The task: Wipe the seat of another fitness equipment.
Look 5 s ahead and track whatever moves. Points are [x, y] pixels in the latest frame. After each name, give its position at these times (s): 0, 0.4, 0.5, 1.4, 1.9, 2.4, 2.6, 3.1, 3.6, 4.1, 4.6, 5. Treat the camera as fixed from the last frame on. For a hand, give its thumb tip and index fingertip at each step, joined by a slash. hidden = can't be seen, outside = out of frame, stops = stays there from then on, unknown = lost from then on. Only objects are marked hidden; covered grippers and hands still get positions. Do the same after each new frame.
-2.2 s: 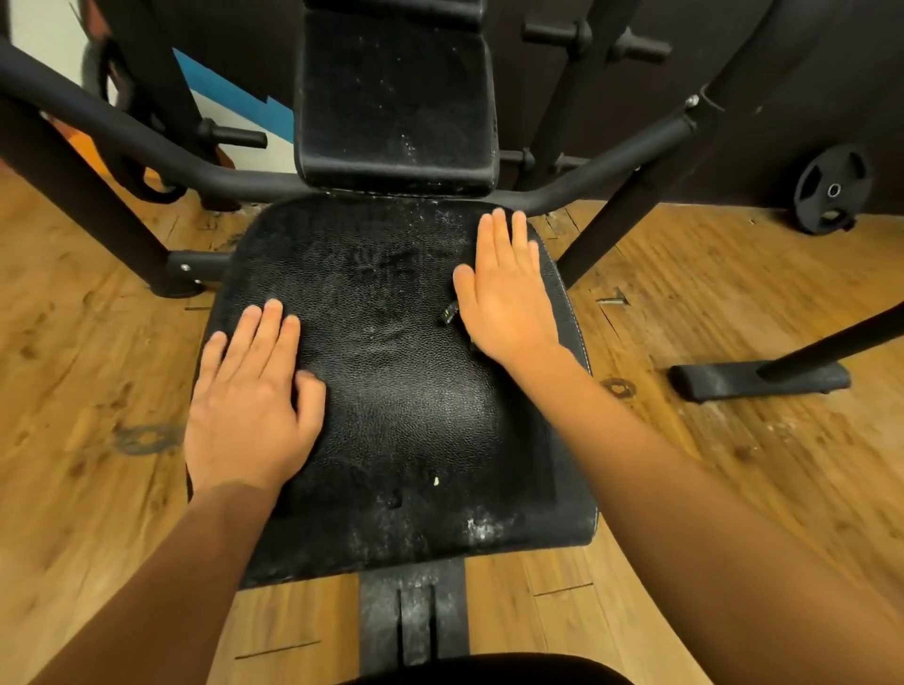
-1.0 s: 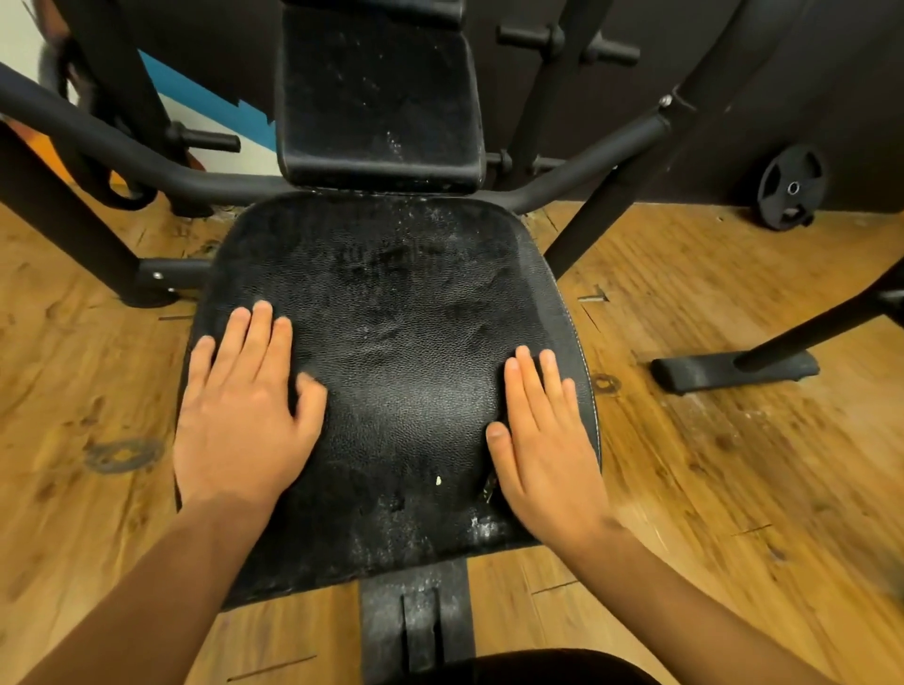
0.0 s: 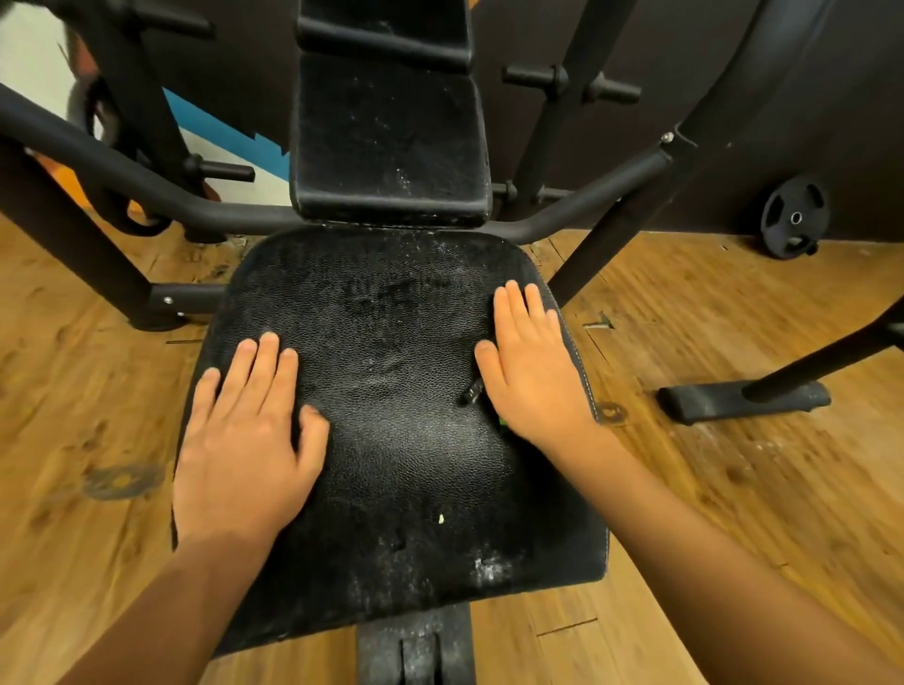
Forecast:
green cloth with black trim: [497, 410] [494, 356] [504, 393] [522, 435] [489, 310] [506, 442] [511, 478] hidden hidden hidden hidden [383, 540]
right hand: [488, 337]/[505, 286] [486, 286]/[505, 243] [493, 318]/[510, 271] [512, 368]/[524, 314] [481, 251]/[499, 211] [508, 376]/[524, 320] [514, 411]/[533, 352] [494, 489]/[502, 420] [426, 512]/[422, 439] [382, 514]/[387, 439] [332, 525]/[346, 442] [396, 496]/[401, 420]

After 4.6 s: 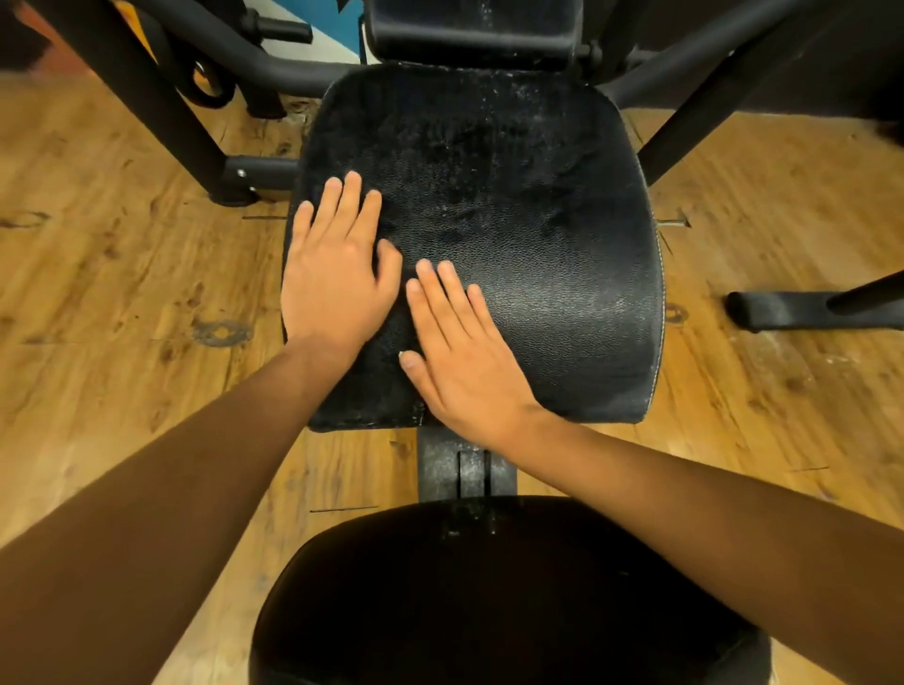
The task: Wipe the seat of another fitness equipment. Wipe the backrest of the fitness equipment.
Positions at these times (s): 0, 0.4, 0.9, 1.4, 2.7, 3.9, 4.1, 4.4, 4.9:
green cloth with black trim: hidden [451, 363] [475, 367] [386, 372] [373, 310] hidden hidden hidden hidden
left hand: [379, 238]/[366, 187] [372, 235]/[375, 194] [501, 391]/[474, 311] [405, 380]/[383, 303] [406, 299]/[383, 271] unknown
right hand: [408, 346]/[421, 279] [464, 327]/[470, 263] [541, 284]/[544, 232] [542, 281]/[545, 231] [548, 263]/[557, 212] unknown

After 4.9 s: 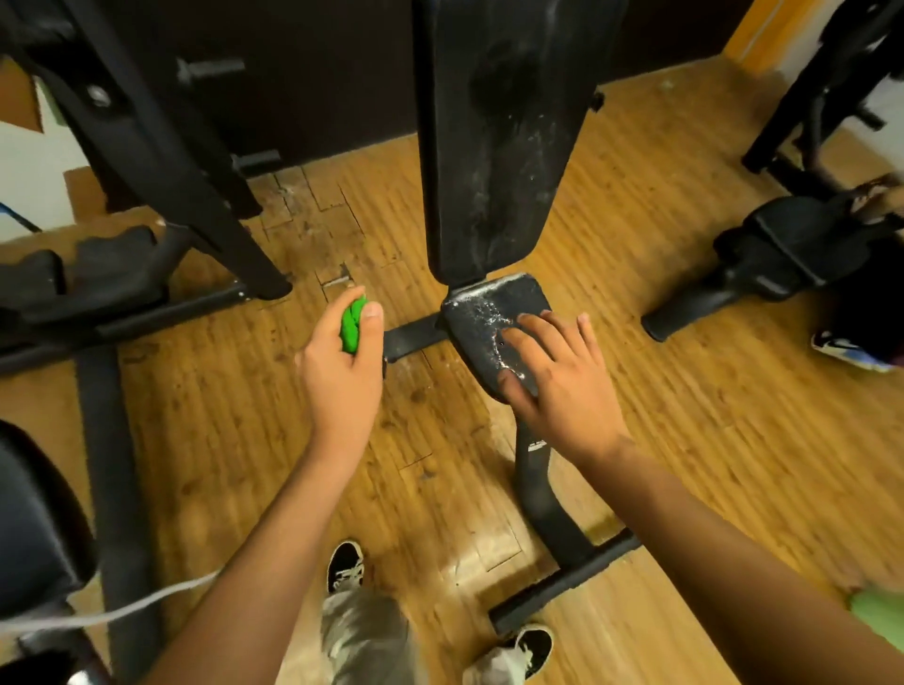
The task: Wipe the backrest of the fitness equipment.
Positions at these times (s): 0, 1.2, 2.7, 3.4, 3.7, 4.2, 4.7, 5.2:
green cloth with black trim: [353, 325] [430, 218] [454, 313] [453, 312] [454, 309] [451, 306] [453, 306] [455, 313]
left hand: [367, 306]/[355, 286] [442, 211]/[443, 202] [466, 315]/[446, 293] [458, 315]/[446, 295] [458, 315]/[447, 298] [456, 310]/[443, 296] [459, 309]/[444, 295] [458, 317]/[446, 300]
right hand: [502, 369]/[508, 334] [528, 273]/[524, 256] [507, 314]/[498, 286] stops

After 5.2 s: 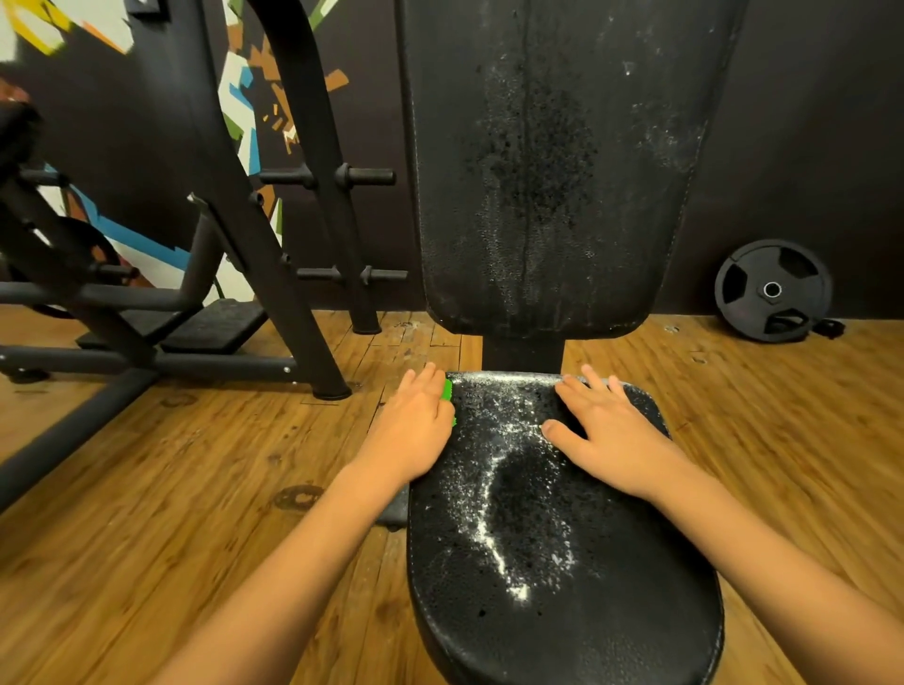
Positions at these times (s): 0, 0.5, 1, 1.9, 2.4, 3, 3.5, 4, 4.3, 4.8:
green cloth with black trim: [446, 391] [446, 397] [447, 391] [445, 382] [445, 408] [444, 416] [443, 422] [444, 433] [447, 423] [442, 440]
left hand: [444, 395]/[440, 365] [441, 399]/[437, 368] [445, 397]/[438, 364] [440, 386]/[440, 362] [443, 412]/[437, 378] [441, 423]/[434, 381] [440, 431]/[434, 388] [441, 441]/[432, 395] [446, 428]/[438, 385] [441, 449]/[434, 399]
right hand: [544, 420]/[555, 377] [544, 417]/[555, 378] [544, 418]/[555, 378] [545, 420]/[555, 380] [544, 422]/[555, 383] [543, 421]/[554, 380] [544, 422]/[555, 381] [551, 423]/[556, 378] [565, 429]/[560, 380] [565, 427]/[560, 380]

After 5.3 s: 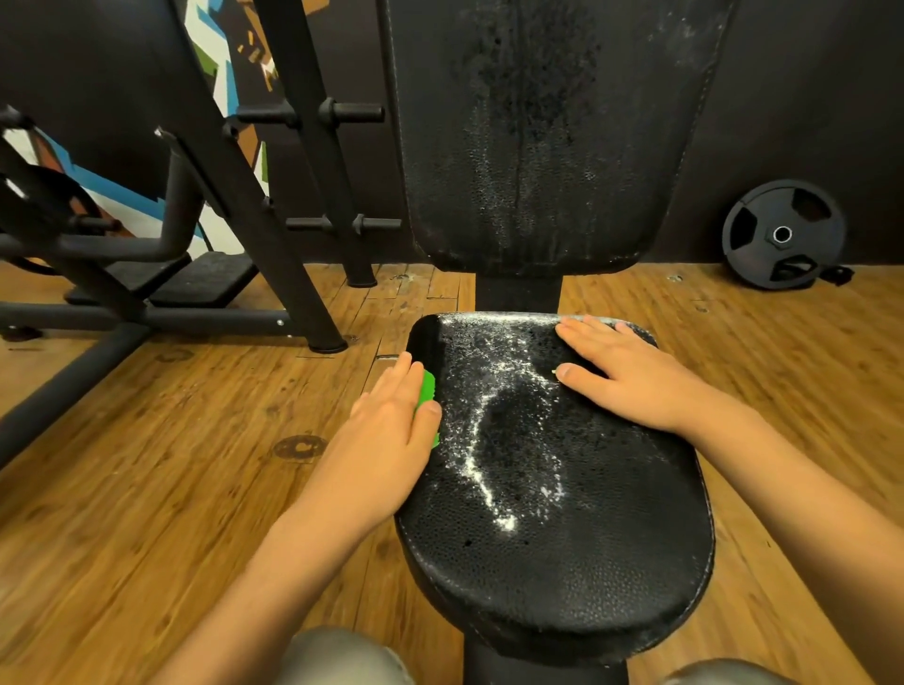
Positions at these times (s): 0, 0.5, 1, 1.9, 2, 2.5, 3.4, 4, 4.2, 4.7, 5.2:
green cloth with black trim: [427, 391] [423, 403] [427, 442] [438, 325] [444, 318] [445, 319] [446, 314] [445, 339] [448, 321] [444, 354] [445, 357]
left hand: [433, 396]/[418, 350] [426, 409]/[415, 360] [422, 445]/[419, 384] [433, 327]/[432, 309] [435, 320]/[433, 310] [438, 323]/[437, 314] [442, 317]/[434, 306] [439, 345]/[436, 326] [443, 327]/[436, 305] [439, 360]/[437, 328] [440, 363]/[437, 329]

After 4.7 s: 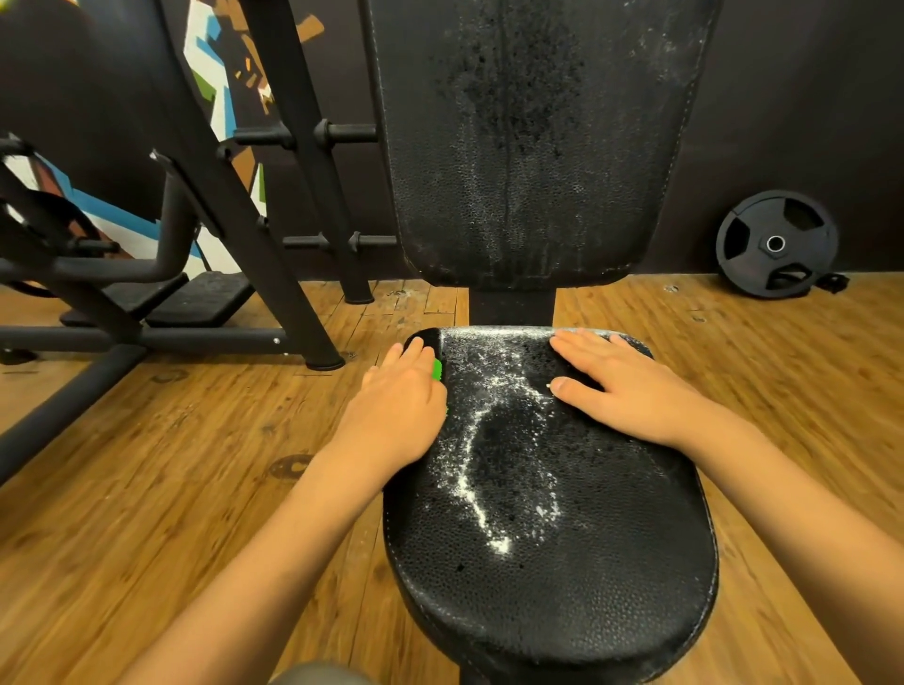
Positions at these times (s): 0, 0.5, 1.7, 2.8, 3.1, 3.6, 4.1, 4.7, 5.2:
green cloth with black trim: [436, 370] [437, 373] [438, 383] [439, 458] [435, 446] [442, 329] [439, 360] [442, 339] [444, 338]
left hand: [432, 376]/[429, 344] [433, 379]/[430, 345] [432, 388]/[429, 346] [432, 460]/[435, 401] [430, 448]/[431, 391] [434, 333]/[431, 325] [432, 364]/[434, 338] [434, 343]/[433, 325] [438, 342]/[434, 320]

